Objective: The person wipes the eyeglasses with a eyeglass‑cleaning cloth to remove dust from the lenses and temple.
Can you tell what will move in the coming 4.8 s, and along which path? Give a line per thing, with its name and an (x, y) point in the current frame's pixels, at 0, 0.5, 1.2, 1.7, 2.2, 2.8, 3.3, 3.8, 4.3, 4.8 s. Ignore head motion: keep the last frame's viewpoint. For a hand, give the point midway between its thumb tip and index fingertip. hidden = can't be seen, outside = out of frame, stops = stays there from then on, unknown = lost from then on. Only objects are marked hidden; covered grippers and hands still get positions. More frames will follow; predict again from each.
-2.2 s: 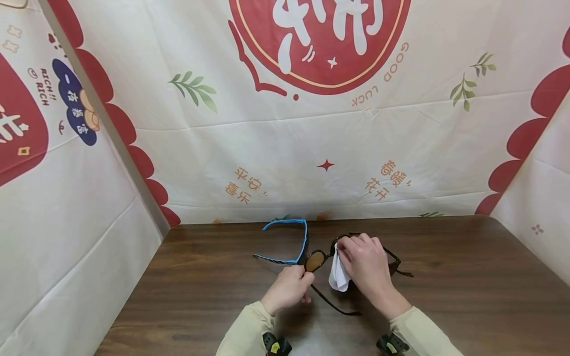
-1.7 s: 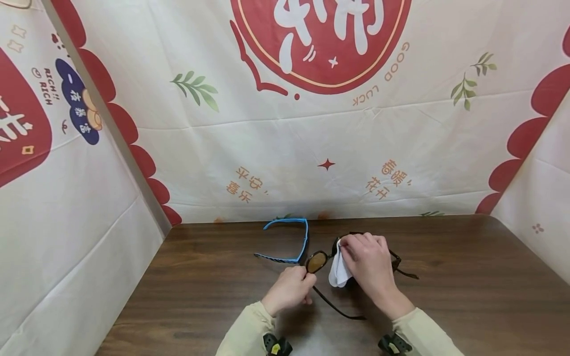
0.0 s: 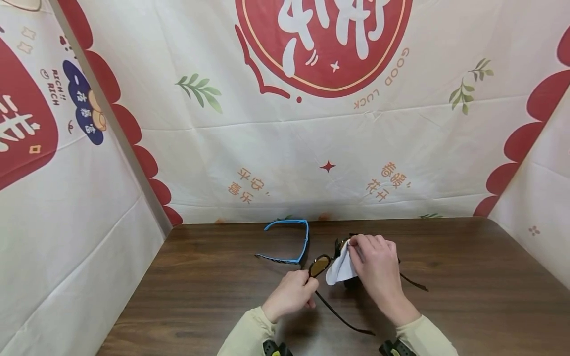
amber-lens sunglasses: (331, 260) (331, 258) (313, 248) (294, 240) (295, 239) (310, 248) (324, 258) (329, 259) (315, 247) (301, 237)
white cleaning cloth: (341, 267) (346, 265) (369, 257) (387, 257) (372, 280) (372, 279) (372, 275) (371, 269) (372, 274) (376, 279)
left hand: (325, 288) (326, 285) (311, 274) (292, 266) (295, 264) (306, 274) (317, 284) (321, 285) (311, 273) (300, 265)
right hand: (359, 247) (365, 245) (390, 236) (407, 237) (385, 257) (381, 256) (380, 253) (377, 250) (380, 258) (387, 262)

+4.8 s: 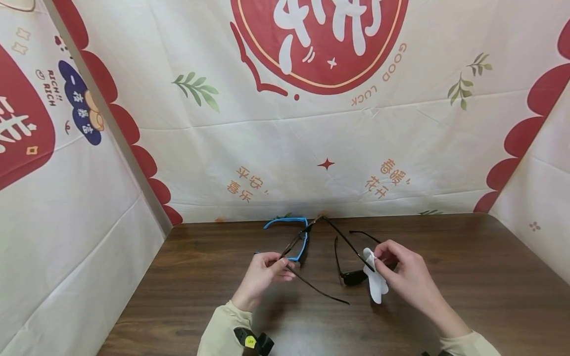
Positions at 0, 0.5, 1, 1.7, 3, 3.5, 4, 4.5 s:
amber-lens sunglasses: (300, 235) (293, 233) (293, 233) (300, 236) (326, 258) (306, 241) (295, 235) (300, 234)
white cleaning cloth: (375, 277) (373, 286) (366, 291) (370, 283) (359, 276) (366, 283) (369, 283) (349, 296)
left hand: (299, 263) (293, 260) (294, 261) (299, 266) (317, 286) (302, 270) (294, 264) (299, 264)
right hand: (386, 259) (386, 264) (378, 272) (374, 258) (371, 254) (372, 260) (376, 264) (357, 277)

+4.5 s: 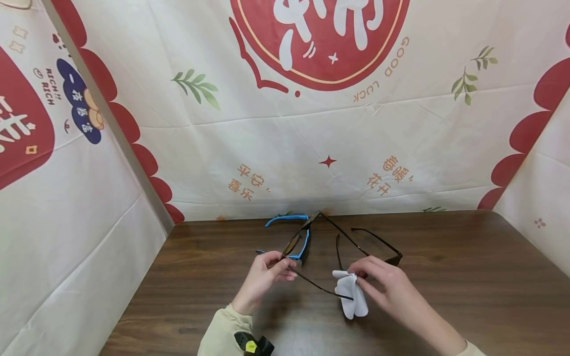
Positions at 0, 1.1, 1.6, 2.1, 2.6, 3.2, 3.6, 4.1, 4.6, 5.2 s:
amber-lens sunglasses: (301, 232) (316, 240) (328, 242) (329, 242) (308, 232) (280, 216) (288, 219) (302, 224) (316, 232) (328, 234)
white cleaning cloth: (351, 295) (322, 284) (322, 281) (322, 281) (333, 290) (348, 299) (341, 292) (331, 295) (318, 290) (311, 291)
left hand: (301, 262) (317, 267) (324, 270) (325, 268) (306, 256) (283, 243) (290, 248) (306, 258) (320, 265) (322, 261)
right hand: (360, 276) (331, 272) (329, 267) (330, 268) (340, 279) (357, 279) (350, 274) (338, 273) (327, 267) (327, 272)

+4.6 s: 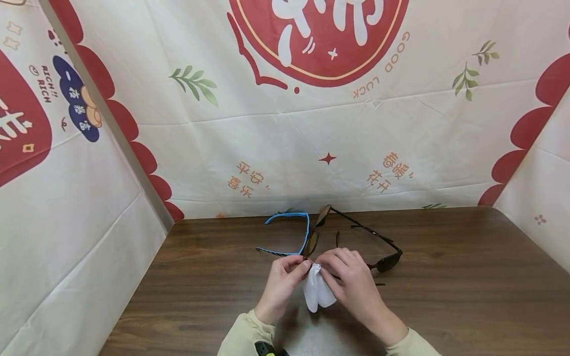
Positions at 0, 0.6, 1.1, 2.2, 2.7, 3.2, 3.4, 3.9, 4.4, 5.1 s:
amber-lens sunglasses: (316, 229) (328, 231) (303, 219) (266, 216) (250, 220) (239, 227) (238, 230) (243, 252) (240, 252) (238, 251)
white cleaning cloth: (318, 288) (311, 289) (327, 298) (343, 281) (344, 283) (344, 283) (345, 281) (347, 272) stops
left hand: (320, 262) (321, 259) (300, 251) (253, 236) (228, 233) (217, 235) (219, 237) (229, 255) (232, 270) (237, 263)
right hand: (327, 265) (327, 270) (340, 277) (361, 266) (361, 269) (362, 269) (362, 266) (367, 258) stops

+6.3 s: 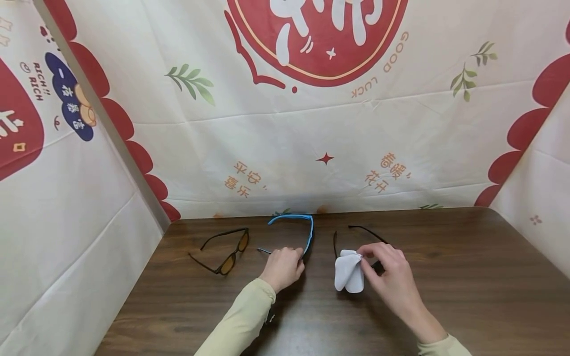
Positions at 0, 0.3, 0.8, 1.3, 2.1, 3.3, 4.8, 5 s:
white cleaning cloth: (348, 272) (348, 273) (348, 274) (348, 278) (348, 264) (335, 261) (375, 255) (375, 254)
blue-framed sunglasses: (310, 236) (314, 239) (322, 243) (338, 249) (337, 247) (335, 239) (347, 255) (350, 257)
left hand: (308, 262) (308, 265) (316, 268) (331, 273) (338, 268) (334, 261) (339, 279) (341, 281)
right hand: (370, 257) (370, 258) (367, 256) (360, 249) (350, 251) (345, 265) (380, 238) (379, 235)

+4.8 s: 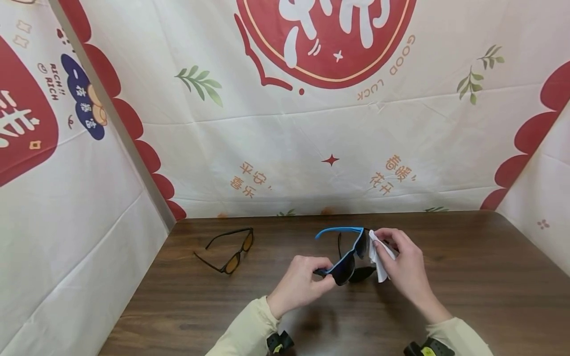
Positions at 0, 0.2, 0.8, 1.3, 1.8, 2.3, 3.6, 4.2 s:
white cleaning cloth: (379, 256) (379, 255) (369, 266) (374, 250) (373, 255) (371, 260) (375, 272) (379, 273)
blue-framed sunglasses: (353, 254) (355, 257) (352, 254) (354, 257) (353, 256) (354, 255) (346, 269) (346, 269)
left hand: (344, 279) (346, 281) (346, 277) (345, 282) (344, 279) (344, 278) (335, 286) (333, 286)
right hand: (385, 239) (384, 236) (369, 250) (375, 238) (377, 240) (371, 249) (373, 259) (379, 257)

